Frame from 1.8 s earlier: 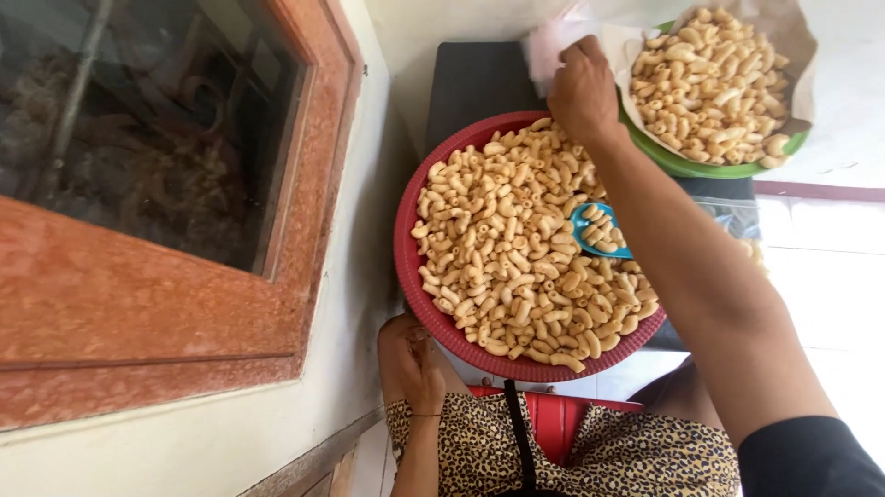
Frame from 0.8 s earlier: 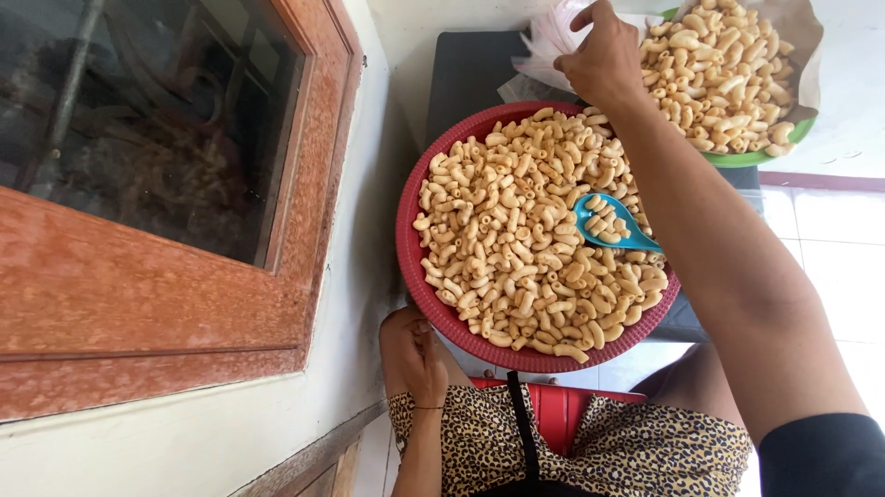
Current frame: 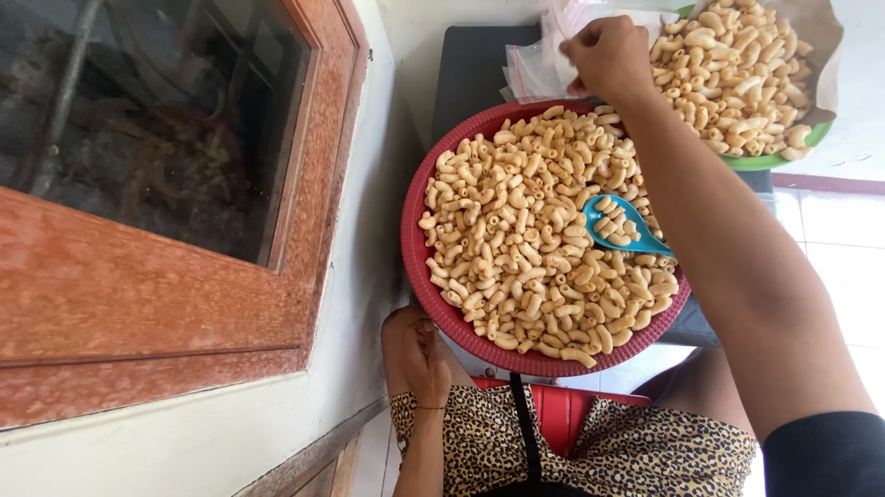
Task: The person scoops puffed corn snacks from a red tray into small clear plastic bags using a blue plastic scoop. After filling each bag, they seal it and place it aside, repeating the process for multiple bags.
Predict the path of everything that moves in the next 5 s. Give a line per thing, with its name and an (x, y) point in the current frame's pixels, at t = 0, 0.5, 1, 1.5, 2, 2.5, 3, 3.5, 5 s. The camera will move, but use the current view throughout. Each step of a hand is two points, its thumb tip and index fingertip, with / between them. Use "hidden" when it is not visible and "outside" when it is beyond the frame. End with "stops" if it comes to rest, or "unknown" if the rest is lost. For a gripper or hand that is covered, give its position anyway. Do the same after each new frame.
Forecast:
blue plastic scoop: (635, 235) (635, 235) (635, 235) (635, 235) (635, 235) (639, 231) (659, 211) (651, 219) (672, 230)
small clear zip bag: (567, 34) (582, 20) (535, 244) (568, 294) (562, 372) (523, 320) (546, 313) (543, 315) (571, 294)
left hand: (430, 329)/(434, 328) (431, 326)/(437, 322) (513, 341)/(490, 294) (535, 330)/(542, 303) (584, 388)/(566, 320) (551, 331)/(525, 274) (573, 323)/(542, 263) (570, 321)/(540, 263) (613, 291)/(560, 233)
right hand: (562, 46)/(567, 56) (587, 12)/outside (561, 309)/(569, 342) (596, 328)/(598, 307) (593, 355)/(577, 338) (698, 259)/(690, 235) (690, 231)/(694, 219) (681, 234)/(682, 226) (729, 247)/(716, 230)

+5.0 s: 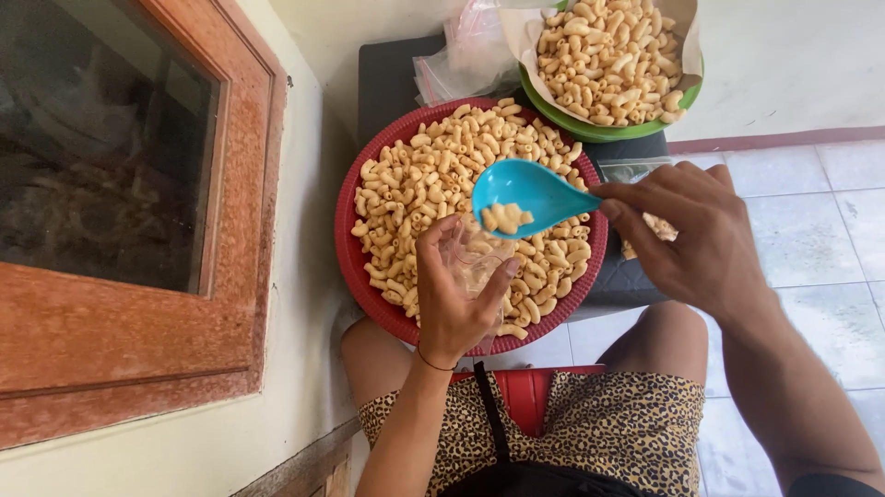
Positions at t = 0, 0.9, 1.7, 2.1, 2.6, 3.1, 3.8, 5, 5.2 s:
blue plastic scoop: (556, 200) (584, 171) (562, 184) (563, 186) (548, 190) (548, 190) (548, 190) (561, 190) (564, 188)
small clear zip bag: (477, 273) (442, 274) (376, 294) (438, 264) (465, 269) (476, 206) (457, 245) (437, 251) (431, 251)
left hand: (512, 263)/(460, 219) (472, 270)/(422, 229) (322, 272)/(319, 226) (428, 271)/(395, 214) (442, 262)/(423, 203) (425, 266)/(417, 241) (478, 263)/(416, 216) (446, 258)/(405, 227) (442, 259)/(396, 222)
right hand: (603, 207)/(592, 194) (616, 181)/(619, 167) (587, 188)/(591, 183) (590, 192)/(595, 183) (488, 276)/(481, 256) (553, 181)/(550, 185) (570, 188)/(564, 172) (598, 197)/(583, 190) (599, 195)/(590, 182)

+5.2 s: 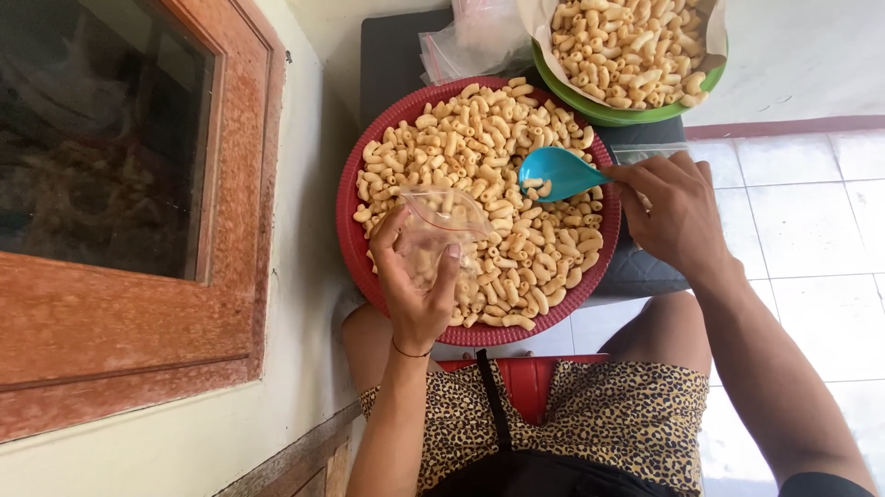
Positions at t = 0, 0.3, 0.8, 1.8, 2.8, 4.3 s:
blue plastic scoop: (578, 175) (586, 167) (563, 165) (596, 145) (573, 161) (570, 174)
small clear zip bag: (440, 240) (459, 237) (487, 230) (462, 241) (439, 258) (442, 258)
left hand: (451, 249)/(403, 210) (463, 251)/(428, 204) (500, 236)/(462, 195) (453, 261)/(418, 207) (424, 283)/(392, 234) (423, 283)/(393, 235)
right hand: (614, 183)/(605, 169) (633, 180)/(621, 163) (610, 174)/(601, 169) (646, 154)/(626, 147) (609, 175)/(598, 158) (611, 186)/(597, 177)

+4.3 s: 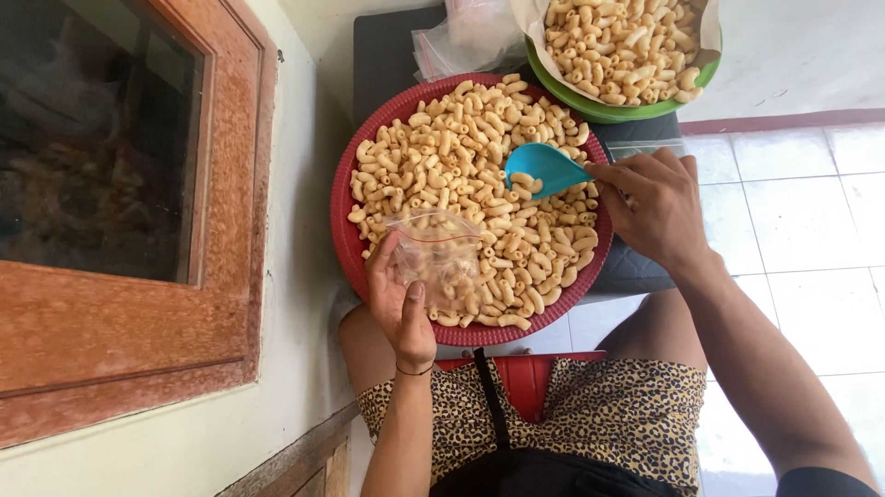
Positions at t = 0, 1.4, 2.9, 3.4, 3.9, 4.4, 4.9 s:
blue plastic scoop: (564, 171) (537, 196) (566, 177) (573, 175) (564, 184) (573, 176) (576, 183)
small clear zip bag: (436, 258) (482, 257) (440, 260) stops
left hand: (417, 283)/(386, 235) (449, 241)/(447, 211) (408, 267)/(394, 234) stops
right hand: (605, 183)/(591, 174) (592, 205)/(578, 199) (597, 190)/(588, 184) (609, 187)/(602, 178) (598, 196)/(589, 188) (603, 190)/(598, 190) (601, 199)/(595, 196)

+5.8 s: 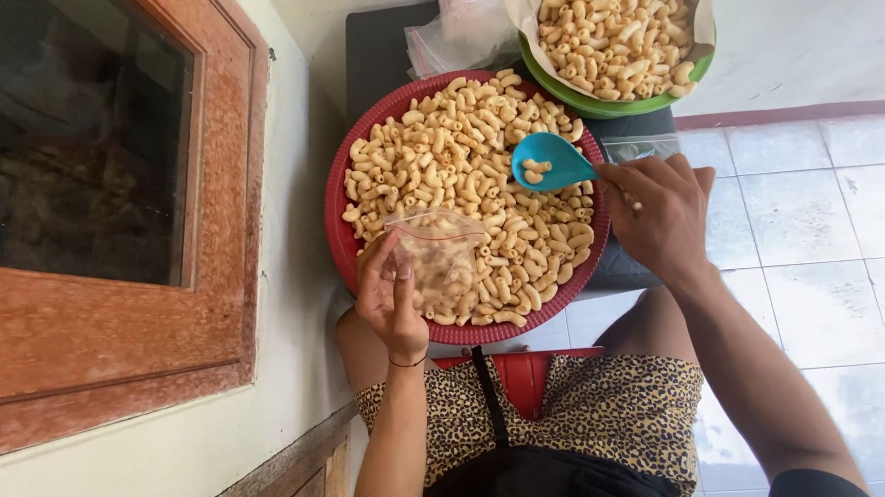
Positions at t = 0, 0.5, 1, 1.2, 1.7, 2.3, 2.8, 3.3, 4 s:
blue plastic scoop: (573, 166) (555, 176) (576, 163) (569, 161) (532, 203) (590, 161) (579, 184) (576, 178) (560, 173)
small clear zip bag: (437, 258) (437, 258) (442, 256) (457, 253) (472, 255) (429, 258) stops
left hand: (404, 266)/(388, 234) (405, 265)/(390, 234) (412, 262)/(395, 231) (421, 249)/(420, 221) (442, 244)/(442, 212) (397, 266)/(384, 236) stops
right hand: (607, 181)/(597, 168) (582, 188)/(577, 182) (614, 174)/(609, 162) (617, 173)/(607, 162) (573, 226)/(571, 220) (615, 167)/(619, 164) (603, 193)/(603, 194) (606, 185)/(601, 181) (586, 183)/(584, 178)

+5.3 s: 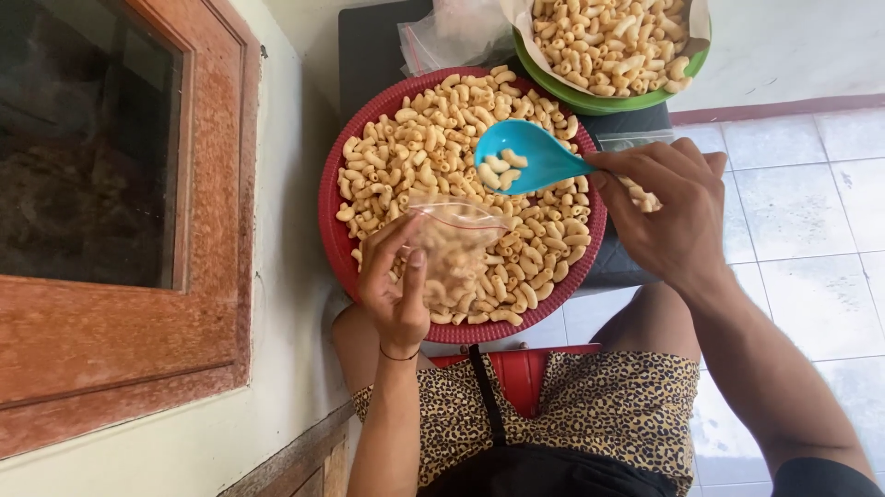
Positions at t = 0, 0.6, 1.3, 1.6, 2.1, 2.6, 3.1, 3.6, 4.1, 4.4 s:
blue plastic scoop: (552, 162) (523, 199) (593, 131) (577, 148) (581, 148) (570, 156) (573, 155) (518, 186) (541, 168) (595, 150)
small clear zip bag: (452, 253) (462, 256) (427, 257) (425, 259) (427, 258) (426, 258) (431, 257) (458, 256) (457, 255) (435, 258)
left hand: (417, 254)/(414, 221) (422, 252)/(424, 217) (387, 267)/(380, 234) (386, 268)/(378, 234) (386, 268)/(380, 235) (389, 263)/(379, 227) (390, 267)/(384, 234) (419, 255)/(421, 220) (415, 257)/(415, 222) (393, 266)/(386, 235)
right hand: (598, 171)/(591, 160) (564, 215)/(567, 214) (622, 141)/(615, 138) (600, 157)/(601, 152) (613, 156)/(610, 150) (598, 166)/(596, 159) (613, 168)/(603, 159) (557, 197)/(555, 190) (593, 179)/(592, 184) (633, 151)/(622, 155)

